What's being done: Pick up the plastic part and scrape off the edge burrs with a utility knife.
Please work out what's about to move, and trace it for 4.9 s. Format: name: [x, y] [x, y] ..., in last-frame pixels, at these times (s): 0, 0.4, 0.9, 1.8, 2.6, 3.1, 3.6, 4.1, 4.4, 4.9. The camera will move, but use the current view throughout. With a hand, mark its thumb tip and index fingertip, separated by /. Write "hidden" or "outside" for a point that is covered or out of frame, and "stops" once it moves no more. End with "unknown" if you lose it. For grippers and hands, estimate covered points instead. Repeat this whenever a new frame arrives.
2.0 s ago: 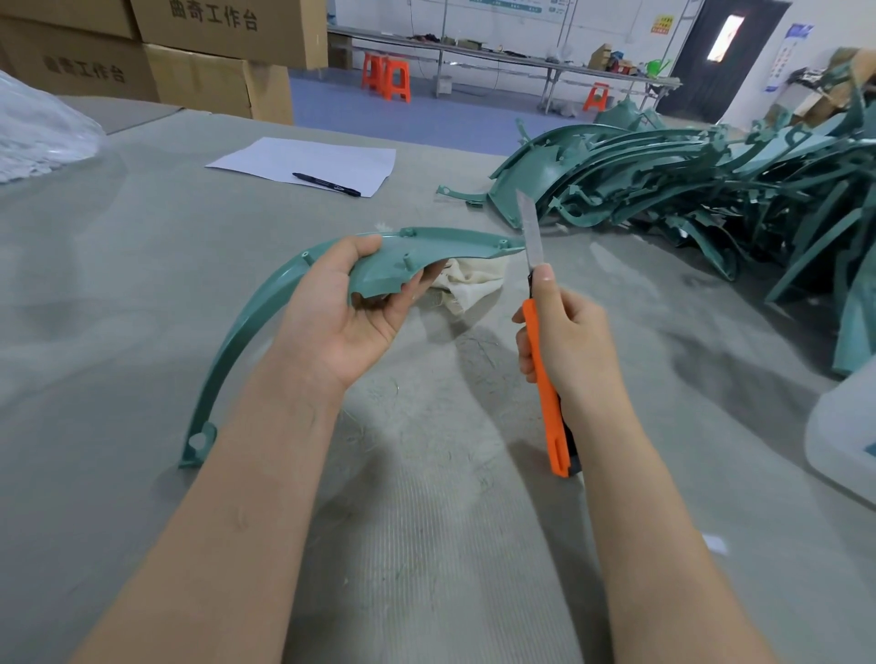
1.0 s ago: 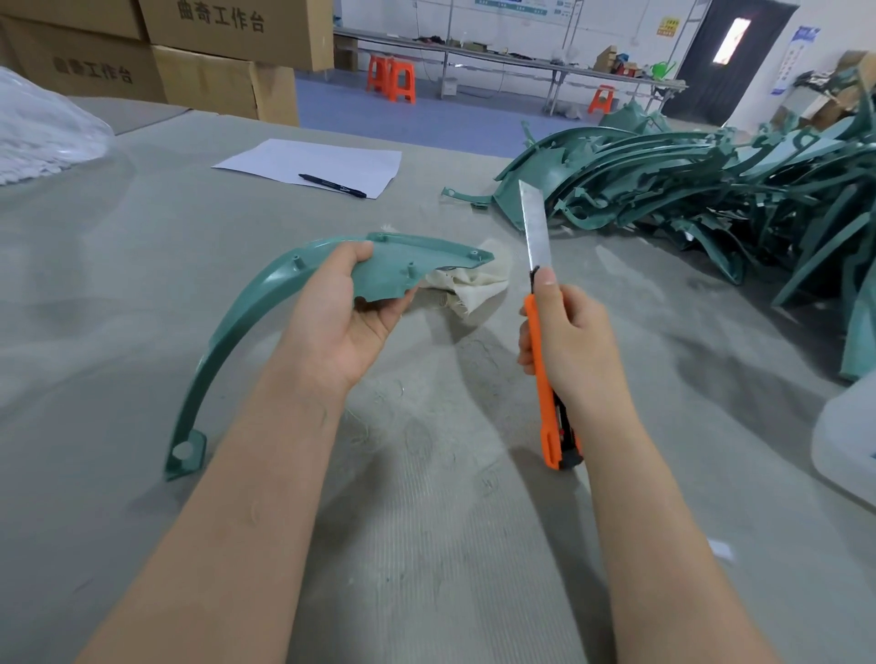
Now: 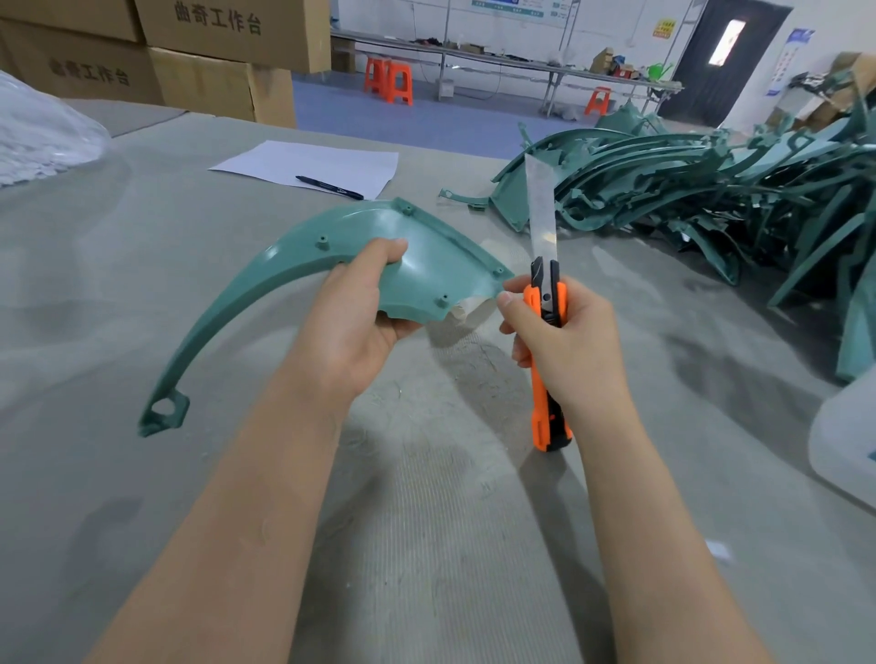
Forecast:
curved green plastic part: [390, 246] [392, 255] [370, 256] [377, 253] [372, 254] [377, 253] [390, 249] [405, 250] [440, 264] [568, 255]
orange utility knife: [546, 335] [549, 336] [549, 366] [513, 371] [460, 383] [535, 374] [542, 382] [550, 393] [557, 401] [557, 401]
left hand: [405, 242]/[411, 237] [399, 244]/[402, 242] [367, 239]/[372, 237] [377, 236]/[384, 232] [371, 238]/[380, 240] [376, 235]/[382, 230] [401, 246]/[414, 248] [417, 254]/[430, 254] [444, 272]/[452, 264] [439, 255]/[450, 266]
right hand: [503, 297]/[503, 297] [507, 300]/[504, 310] [529, 272]/[523, 289] [494, 289]/[476, 321] [440, 297]/[417, 335] [523, 294]/[510, 301] [493, 281]/[466, 319] [525, 315]/[505, 321] [545, 274]/[544, 280] [620, 286]/[591, 289]

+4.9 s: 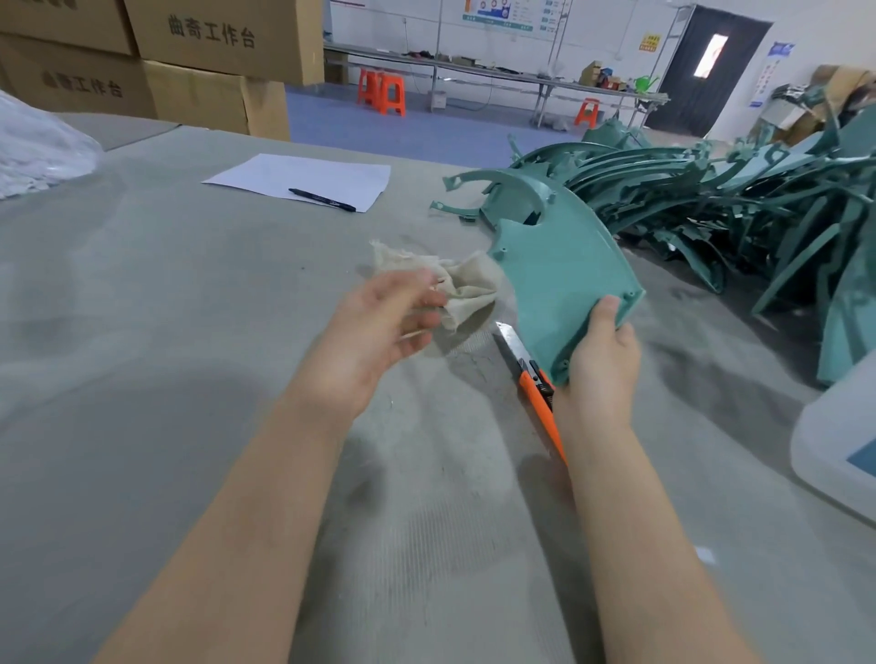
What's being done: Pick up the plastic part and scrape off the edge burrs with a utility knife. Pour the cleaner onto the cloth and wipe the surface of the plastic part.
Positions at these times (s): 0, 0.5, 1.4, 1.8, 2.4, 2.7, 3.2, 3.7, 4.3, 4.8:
curved green plastic part: [554, 267] [524, 270] [535, 272] [537, 255] [298, 218] [297, 226] [304, 250] [373, 296] [436, 260] [444, 278]
off-white cloth: [452, 281] [452, 281] [452, 281] [452, 281] [452, 281] [452, 281] [452, 281] [546, 226] [531, 286] [534, 279]
left hand: [429, 268]/[440, 279] [459, 286]/[465, 305] [366, 261]/[382, 285] [468, 268]/[474, 265] [297, 237]/[288, 209] [296, 243]/[283, 218] [291, 257]/[277, 243] [354, 290]/[338, 273] [416, 270]/[436, 258] [424, 266]/[449, 259]
right hand: [606, 296]/[578, 299] [574, 287]/[548, 304] [587, 292]/[569, 298] [565, 291]/[547, 282] [318, 435]/[295, 431] [463, 322]/[448, 321] [445, 318]/[436, 302] [581, 189]/[605, 184] [603, 226]/[569, 242] [556, 265]/[567, 250]

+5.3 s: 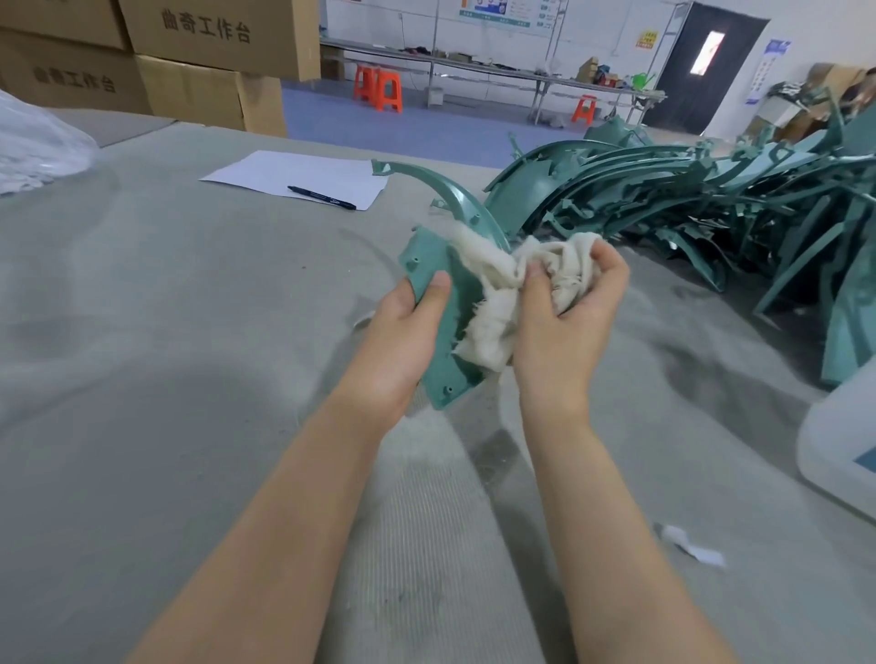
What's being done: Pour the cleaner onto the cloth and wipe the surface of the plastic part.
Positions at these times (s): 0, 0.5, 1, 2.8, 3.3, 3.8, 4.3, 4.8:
curved green plastic part: [449, 281] [470, 222] [462, 235] hidden hidden [518, 309] [503, 259] [466, 346]
off-white cloth: [509, 290] [439, 271] [428, 263] hidden hidden [452, 350] [398, 320] [367, 303]
left hand: [442, 273]/[464, 265] [461, 299]/[467, 272] [399, 253]/[435, 247] [395, 311]/[415, 273] [481, 288]/[459, 294] [437, 275]/[441, 289] [350, 251]/[358, 266] [314, 255]/[345, 291]
right hand: [534, 260]/[580, 238] [442, 283]/[428, 266] [425, 301]/[423, 253] unknown

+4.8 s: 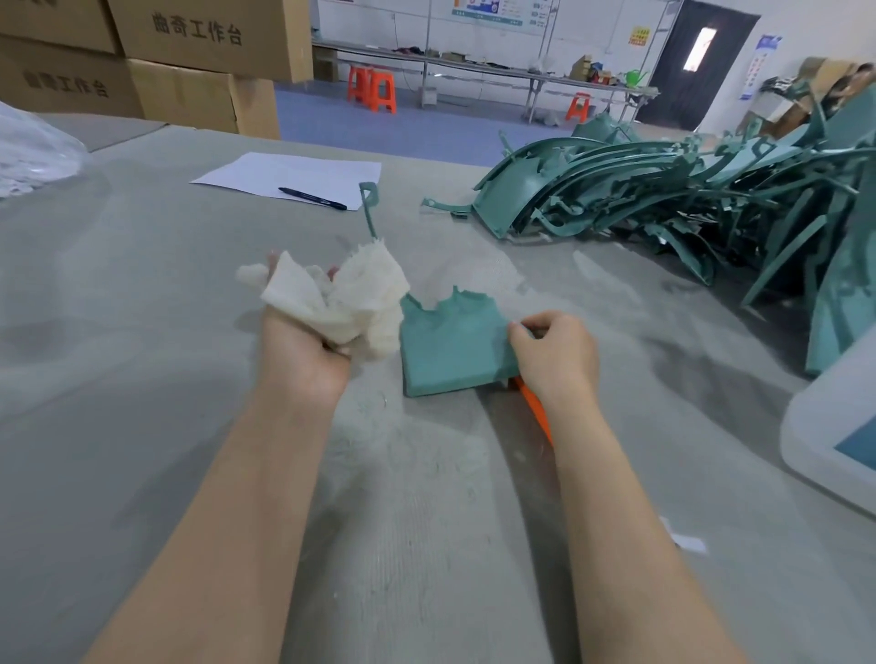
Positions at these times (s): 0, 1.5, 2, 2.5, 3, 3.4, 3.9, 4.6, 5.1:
off-white cloth: [342, 298] [762, 310] [820, 376] [638, 292] [635, 180] [659, 136] [676, 147] [664, 138] [663, 138]
white cleaner jug with blue label: [835, 427] [835, 427] outside [763, 251] [678, 273] [679, 271] stops
white screw cap: hidden outside outside [742, 121] [661, 153] [690, 152] [698, 154] [697, 147] [698, 137]
left hand: [298, 253]/[328, 288] [840, 310]/[793, 303] [858, 365]/[832, 329] [670, 279]/[651, 249] [689, 173]/[623, 113] [678, 136]/[663, 117] [687, 148]/[655, 144] [702, 139]/[667, 126] [691, 135]/[665, 118]
right hand: [518, 320]/[518, 325] outside unknown

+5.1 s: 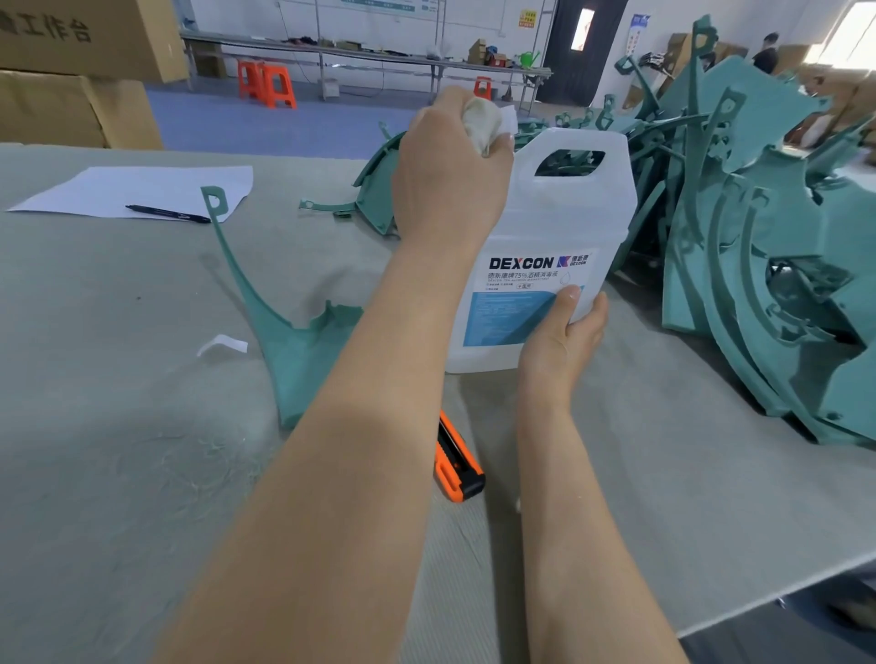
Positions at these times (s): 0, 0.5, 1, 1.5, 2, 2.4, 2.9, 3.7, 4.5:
off-white cloth: [479, 123] [375, 237] [404, 299] [442, 301] [448, 293] [448, 294] [427, 255] [426, 263] [462, 281]
white cleaner jug with blue label: [537, 253] [528, 251] [528, 250] [527, 253] [502, 226] [490, 207] [473, 229] [509, 248] [507, 218]
white screw cap: [506, 120] [395, 230] [405, 305] hidden hidden hidden hidden hidden [387, 325]
left hand: [501, 118]/[478, 102] [404, 227]/[390, 242] [404, 305]/[401, 310] [494, 312]/[449, 249] [510, 282]/[454, 258] [501, 263]/[458, 261] [487, 230]/[422, 224] [491, 264]/[436, 208] [525, 276]/[464, 258]
right hand: [577, 292]/[604, 293] [573, 295]/[594, 296] [573, 298]/[593, 302] [568, 297]/[563, 312] [548, 289]/[538, 302] [548, 271]/[519, 271] [534, 280]/[512, 308] [579, 281]/[575, 299] [555, 278]/[510, 278]

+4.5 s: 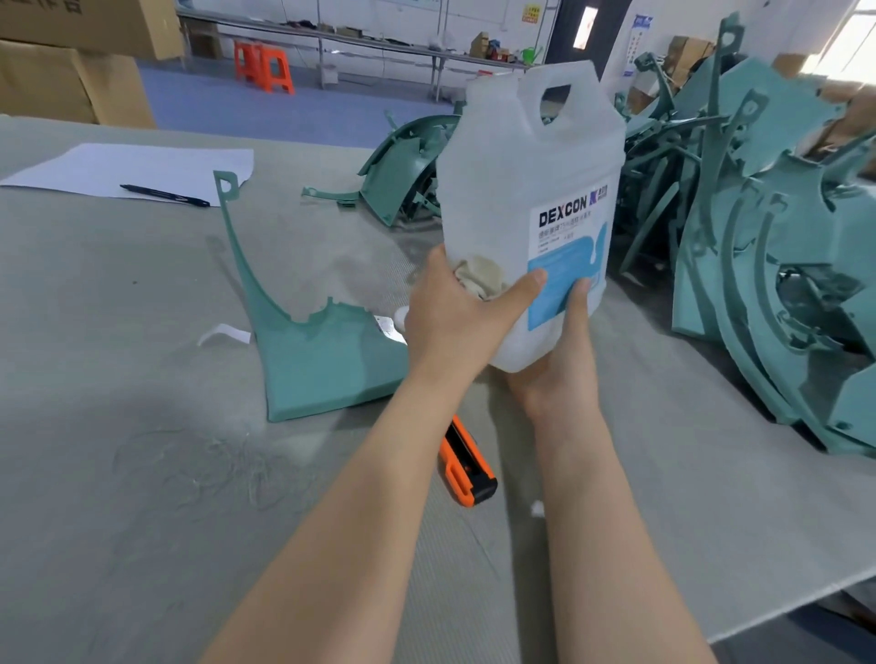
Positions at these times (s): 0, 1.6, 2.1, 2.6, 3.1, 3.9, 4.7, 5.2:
off-white cloth: [479, 277] [472, 240] [422, 301] [375, 307] [381, 316] [392, 337] [395, 344] [397, 349]
white cleaner jug with blue label: [531, 212] [500, 203] [497, 222] [486, 242] [484, 251] [480, 258] stops
left hand: [547, 274]/[481, 253] [533, 212]/[441, 214] [459, 254]/[452, 273] [355, 285]/[356, 276] [368, 267]/[370, 288] [358, 279]/[370, 290] [358, 286]/[368, 288] [356, 290]/[374, 297]

